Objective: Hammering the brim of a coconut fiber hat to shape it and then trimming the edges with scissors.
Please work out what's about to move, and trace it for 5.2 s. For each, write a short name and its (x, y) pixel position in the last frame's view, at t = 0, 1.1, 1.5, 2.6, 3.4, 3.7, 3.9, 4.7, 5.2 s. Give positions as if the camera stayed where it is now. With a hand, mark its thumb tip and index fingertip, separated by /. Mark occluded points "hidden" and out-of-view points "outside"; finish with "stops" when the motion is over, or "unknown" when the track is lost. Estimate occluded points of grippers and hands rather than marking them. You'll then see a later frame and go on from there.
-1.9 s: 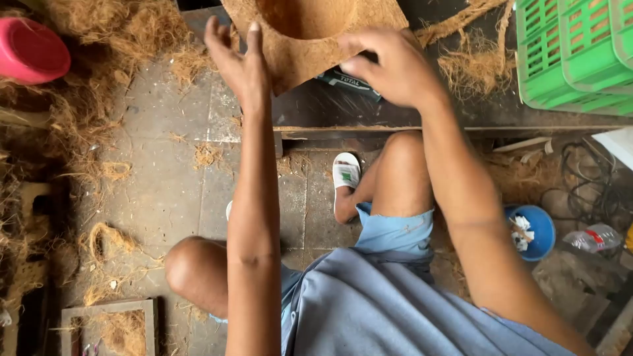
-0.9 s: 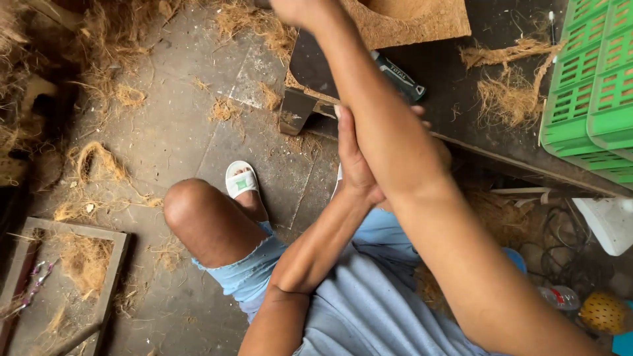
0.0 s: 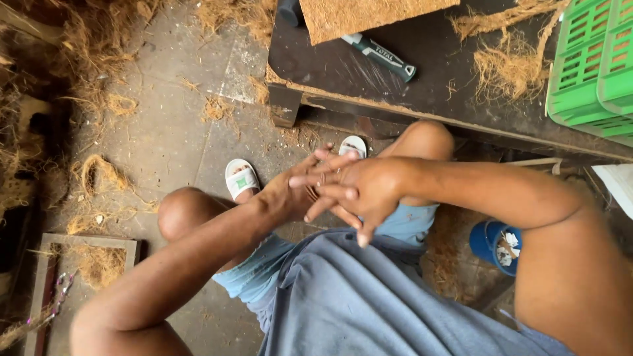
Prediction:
coconut fiber hat with square brim: (371, 12) (371, 12) (371, 12) (371, 12) (371, 12) outside outside (178, 24) (245, 32)
rubber mallet with green and silver handle: (353, 40) (353, 40) (353, 40) (353, 40) (353, 40) (353, 40) (345, 51) (385, 45) outside
left hand: (327, 208)/(361, 218) (325, 203)/(289, 122) (340, 212)/(313, 150) (323, 130)/(299, 113) (274, 33)/(253, 19) outside/(315, 11) outside (182, 66)/(180, 72) (217, 54)/(213, 56)
right hand: (367, 246)/(311, 216) (320, 171)/(304, 144) (331, 172)/(314, 164) (313, 184)/(276, 144) (360, 98)/(363, 68) (360, 78)/(369, 47) (366, 78)/(369, 54) (406, 89)/(401, 83) (452, 16)/outside

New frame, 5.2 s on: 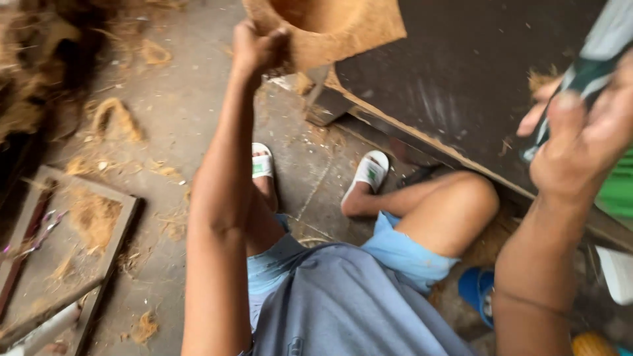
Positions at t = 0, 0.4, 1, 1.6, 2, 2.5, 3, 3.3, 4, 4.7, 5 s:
coconut fiber hat with square brim: (324, 20) (318, 25) (317, 34) (318, 36) (314, 35) (313, 41) (316, 40) (314, 44) (312, 37) (314, 43) (322, 52)
rubber mallet with green and silver handle: (597, 57) (440, 34) (429, 45) (447, 58) (417, 66) (452, 46) (399, 52) (432, 49) (424, 53) (404, 52) (433, 56)
left hand: (281, 29)/(276, 30) (276, 24)/(270, 23) (277, 27)/(272, 28) (276, 37)/(272, 39) (270, 26)/(251, 17) (279, 32)/(265, 22) (284, 33)/(259, 13) (289, 34)/(264, 15) (273, 20)/(278, 27) (289, 36)/(250, 23) (289, 37)/(252, 25)
right hand: (568, 90)/(581, 65) (437, 78)/(461, 36) (424, 93)/(437, 54) (442, 107)/(459, 68) (425, 116)/(429, 78) (437, 77)/(462, 44) (415, 92)/(418, 55) (432, 86)/(447, 48) (430, 102)/(440, 61) (416, 89)/(430, 58) (421, 85)/(439, 51)

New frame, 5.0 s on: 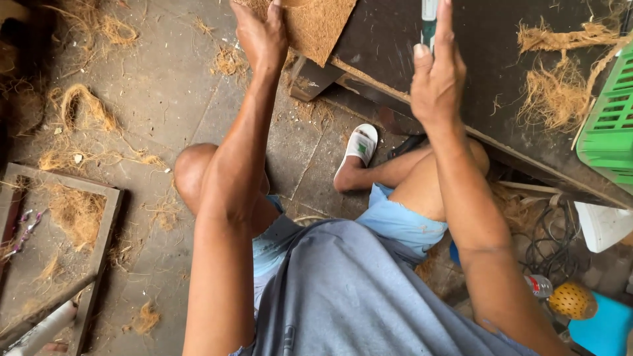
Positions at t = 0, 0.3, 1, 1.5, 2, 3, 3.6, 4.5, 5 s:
coconut fiber hat with square brim: (309, 18) (307, 21) outside (281, 0) (287, 5) outside outside outside outside
rubber mallet with green and silver handle: (429, 16) (429, 20) (384, 39) (379, 29) (383, 26) (382, 40) (376, 35) (385, 38) (392, 38)
left hand: (272, 3)/outside (270, 4)/outside (290, 24)/(294, 29) (297, 26)/(297, 37) (297, 27)/(298, 37) (247, 4)/(239, 12) (252, 8)/(240, 11) outside (214, 16)/(213, 4)
right hand: (417, 48)/(437, 8) (422, 57)/(442, 14) (384, 98)/(397, 69) (381, 88)/(395, 50) (386, 82)/(395, 43) (373, 104)/(395, 70) (382, 99)/(391, 61) (391, 102)/(400, 65) (398, 100)/(406, 65)

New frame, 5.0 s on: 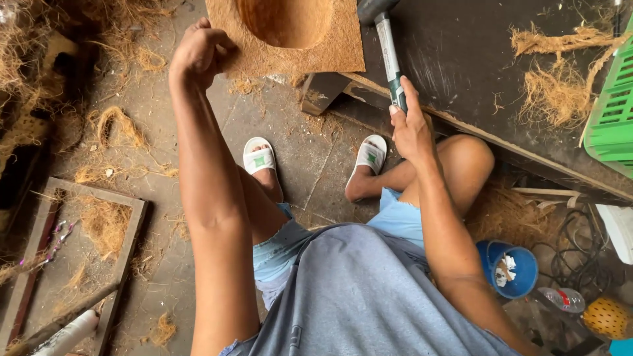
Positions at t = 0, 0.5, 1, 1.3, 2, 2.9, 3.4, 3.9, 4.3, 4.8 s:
coconut fiber hat with square brim: (285, 24) (291, 39) (293, 43) (298, 44) (302, 44) (302, 51) (298, 52) (298, 51) (301, 50) (308, 48)
rubber mallet with green and silver handle: (389, 55) (400, 47) (368, 59) (378, 65) (465, 68) (397, 65) (405, 63) (392, 64) (408, 60) (375, 59)
left hand: (228, 45)/(228, 35) (245, 31)/(235, 17) (250, 33)/(243, 33) (251, 32)/(250, 34) (262, 35)/(247, 25) (262, 40)/(250, 33) (270, 44)/(237, 30) (273, 35)/(260, 34) (282, 44)/(273, 51) (296, 49)/(290, 63)
right hand: (398, 112)/(404, 80) (401, 100)/(427, 59) (386, 108)/(391, 70) (388, 121)/(393, 84) (456, 108)/(491, 66) (399, 115)/(410, 81) (413, 112)/(426, 75) (402, 116)/(409, 81) (413, 105)/(430, 69) (390, 109)/(395, 77)

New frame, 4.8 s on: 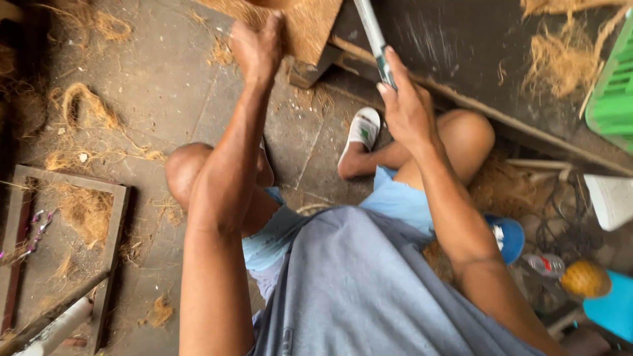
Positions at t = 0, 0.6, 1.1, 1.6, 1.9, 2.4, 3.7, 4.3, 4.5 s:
coconut fiber hat with square brim: (292, 14) (297, 28) (277, 9) outside (385, 22) (377, 31) (362, 35) (362, 25) (366, 27)
rubber mallet with green and silver handle: (372, 30) (409, 34) (421, 17) (492, 23) (508, 60) stops
left hand: (279, 15)/(273, 32) (279, 13)/(275, 39) (269, 11)/(261, 28) (338, 17)/(337, 14) (338, 82)/(354, 54) (304, 49)/(288, 35) (301, 42)/(300, 43) (382, 112)/(369, 105) (357, 92)/(350, 95)
right hand: (388, 85)/(393, 48) (405, 72)/(421, 36) (428, 36)/(431, 6) (489, 55)/(501, 42) (456, 63)/(472, 41) (452, 69)/(460, 50) (473, 71)/(479, 58) (412, 109)/(403, 112) (412, 110)/(402, 113)

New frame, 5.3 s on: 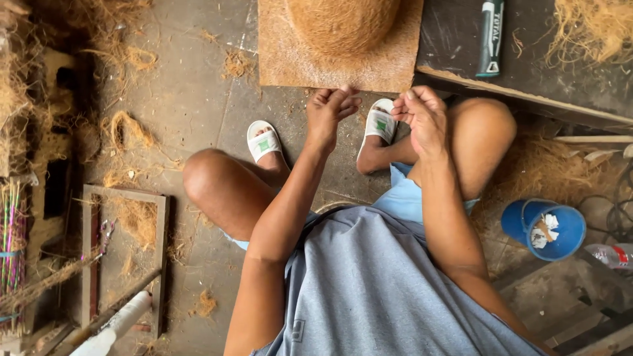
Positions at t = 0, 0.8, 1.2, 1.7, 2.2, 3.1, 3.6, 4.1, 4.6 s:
coconut fiber hat with square brim: (341, 24) (349, 29) (342, 22) (345, 6) (346, 7) (264, 23) (232, 23) outside outside
rubber mallet with green and silver handle: (492, 24) (492, 24) (492, 24) (492, 24) (492, 24) (492, 24) outside outside outside
left hand: (344, 85)/(344, 91) (342, 90)/(343, 97) (350, 94)/(350, 95) (349, 77)/(338, 88) (361, 77)/(357, 88) (187, 21)/(192, 27) outside/(158, 4) outside outside
right hand: (409, 92)/(403, 95) (419, 87)/(414, 92) (413, 93)/(407, 97) (410, 96)/(397, 107) (410, 99)/(408, 96) outside outside (438, 13)/outside (362, 13)/outside

